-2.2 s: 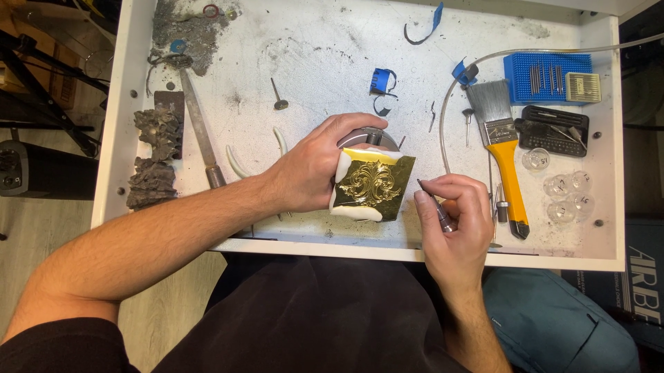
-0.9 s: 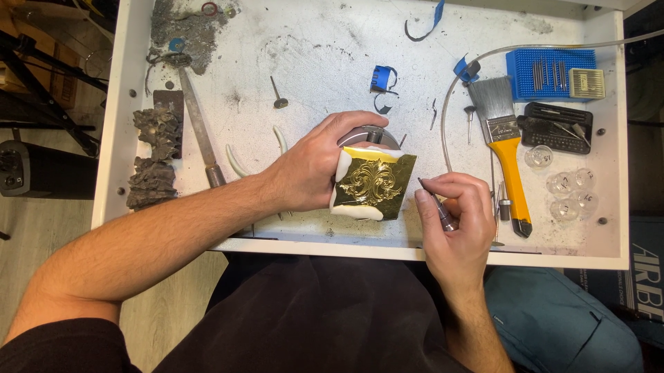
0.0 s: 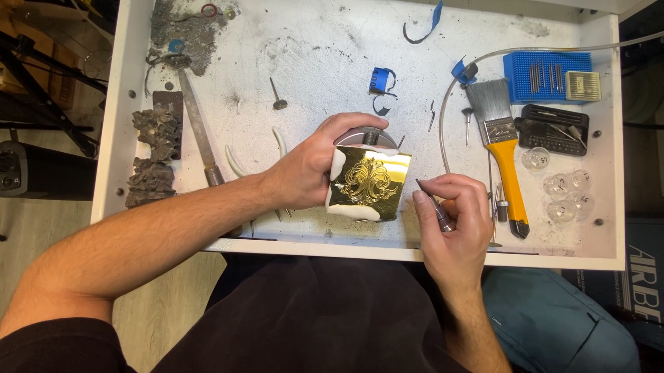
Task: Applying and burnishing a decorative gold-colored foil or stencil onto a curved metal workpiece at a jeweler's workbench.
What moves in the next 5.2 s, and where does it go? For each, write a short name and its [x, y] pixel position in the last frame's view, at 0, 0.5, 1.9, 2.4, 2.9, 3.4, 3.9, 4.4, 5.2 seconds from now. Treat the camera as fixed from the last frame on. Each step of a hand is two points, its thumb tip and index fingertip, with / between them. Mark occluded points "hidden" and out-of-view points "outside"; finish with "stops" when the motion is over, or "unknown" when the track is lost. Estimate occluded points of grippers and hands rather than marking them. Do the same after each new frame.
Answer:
silver engraving handpiece with hose: [441, 214] [439, 214] [433, 180] [434, 191] stops
blue sandpaper strip: [433, 26] [433, 26] [433, 26] [433, 26] [432, 30] outside outside [408, 157] [407, 155]
left hand: [379, 193]/[389, 155] [377, 194]/[388, 153] [374, 205]/[386, 147] [375, 211]/[389, 154] [379, 212]/[384, 120] [382, 214]/[388, 124] [378, 213]/[389, 131] [372, 193]/[381, 152] [375, 194]/[381, 157]
right hand: [421, 189]/[427, 188] [421, 188]/[426, 187] [422, 189]/[425, 168] [461, 31]/[460, 16] [434, 44]/[430, 38] [496, 4]/outside [509, 25]/[489, 19] [420, 185]/[405, 161] [404, 197]/[409, 157]

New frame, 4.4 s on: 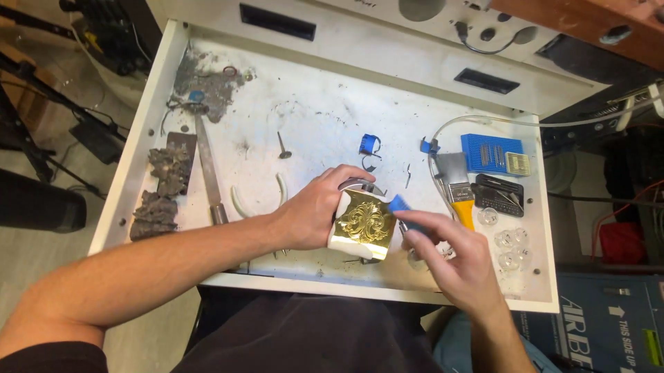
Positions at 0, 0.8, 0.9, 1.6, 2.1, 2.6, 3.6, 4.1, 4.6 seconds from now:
blue sandpaper strip: [405, 212] [403, 210] [397, 208] [380, 207] [393, 213] [395, 211] [381, 214] stops
right hand: [411, 236]/[399, 215] [396, 245]/[403, 212] [394, 239]/[388, 208] [394, 228]/[378, 210] [425, 241]/[387, 218] [399, 234]/[383, 213] [389, 219]/[383, 211] [405, 221]/[375, 210] [411, 227]/[371, 214]

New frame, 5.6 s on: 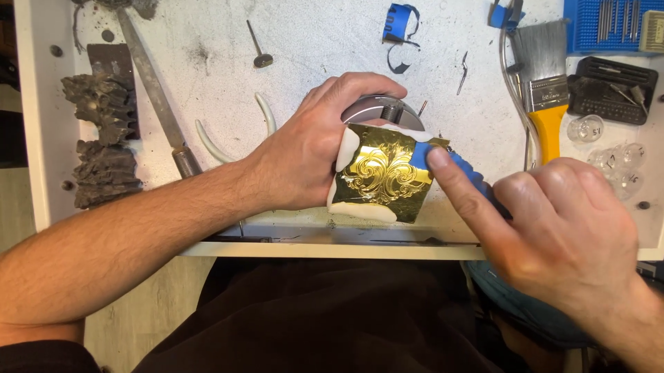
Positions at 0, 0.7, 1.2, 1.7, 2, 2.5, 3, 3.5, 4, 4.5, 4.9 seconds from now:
blue sandpaper strip: [448, 164] [405, 166] [429, 200] [433, 197] [432, 196] [438, 194] [411, 164] [444, 155] [415, 151] [446, 155] [444, 151]
left hand: [393, 178]/[404, 134] [398, 176]/[405, 120] [406, 195]/[409, 134] [408, 193]/[410, 138] [401, 192]/[406, 127] [395, 169]/[410, 132] [381, 181]/[407, 125] [391, 190]/[397, 122] [395, 174]/[396, 135] [394, 182]/[396, 125] [399, 182]/[397, 120]
right hand: [508, 182]/[433, 150] [448, 184]/[385, 157] [471, 200]/[408, 189] [427, 258]/[410, 185] [467, 214]/[411, 183] [465, 202]/[420, 181] [436, 170]/[384, 153] [496, 157]/[424, 143] [450, 167]/[402, 145] [495, 164]/[426, 145] [469, 170]/[416, 146]

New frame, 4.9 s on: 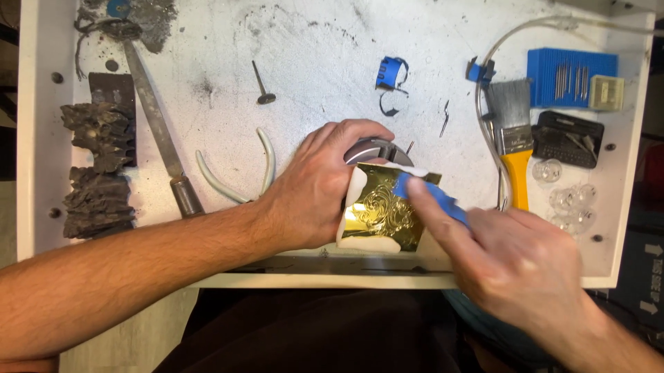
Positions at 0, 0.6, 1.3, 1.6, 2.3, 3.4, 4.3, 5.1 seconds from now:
blue sandpaper strip: [433, 195] [431, 199] [404, 197] [419, 197] [400, 199] [403, 212] [396, 210] [408, 210]
left hand: [391, 220]/[391, 164] [387, 219]/[387, 172] [373, 210]/[387, 176] [386, 214]/[390, 168] stops
right hand: [454, 212]/[409, 190] [455, 216]/[413, 194] [409, 216]/[384, 188] [423, 218]/[404, 195] [412, 219]/[379, 189] [450, 223]/[383, 204] [438, 224]/[374, 205] [442, 218]/[390, 206]

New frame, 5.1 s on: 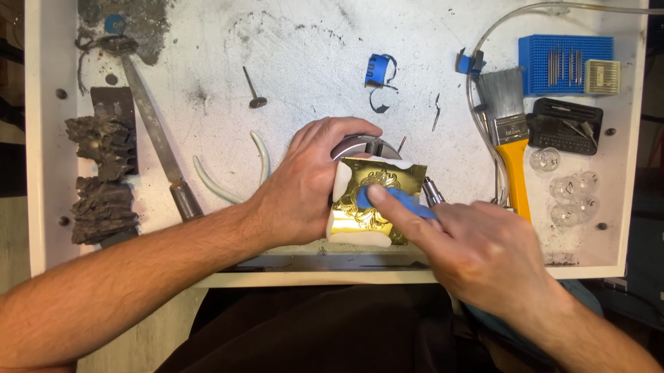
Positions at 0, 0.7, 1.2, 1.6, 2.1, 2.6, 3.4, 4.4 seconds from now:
blue sandpaper strip: [399, 201] [391, 191] [408, 192] [383, 182] [426, 191] [385, 187] [432, 191] [419, 191]
right hand: [434, 208]/[380, 198] [423, 206]/[373, 182] [424, 209]/[388, 184] [414, 200]/[359, 172] [473, 206]/[405, 182] [405, 198]/[361, 175] [481, 207]/[413, 183] [444, 206]/[398, 182]

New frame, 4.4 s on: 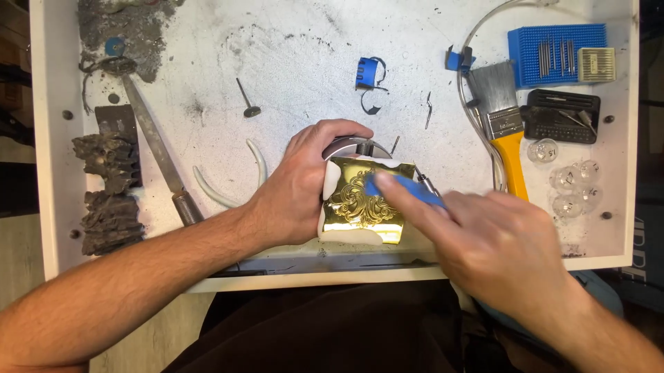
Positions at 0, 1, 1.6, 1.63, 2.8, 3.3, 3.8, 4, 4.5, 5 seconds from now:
blue sandpaper strip: [409, 188] [460, 198] [455, 194] [455, 193] [397, 192] [367, 212] [363, 200] [354, 195] [350, 200] [355, 220]
left hand: [373, 204]/[372, 171] [375, 214]/[380, 141] [373, 223]/[381, 139] [372, 223]/[380, 140] [371, 225]/[370, 178] [360, 230]/[387, 159] [362, 237]/[369, 148] [370, 233]/[373, 154] [370, 229]/[375, 144] [372, 228]/[377, 144]
right hand: [435, 201]/[387, 180] [464, 239]/[447, 187] [463, 228]/[433, 190] [463, 228]/[432, 189] [423, 206]/[422, 205] [374, 258]/[367, 208] [375, 276]/[364, 198] [372, 268]/[353, 190] [385, 241]/[352, 192] [394, 264]/[363, 204]

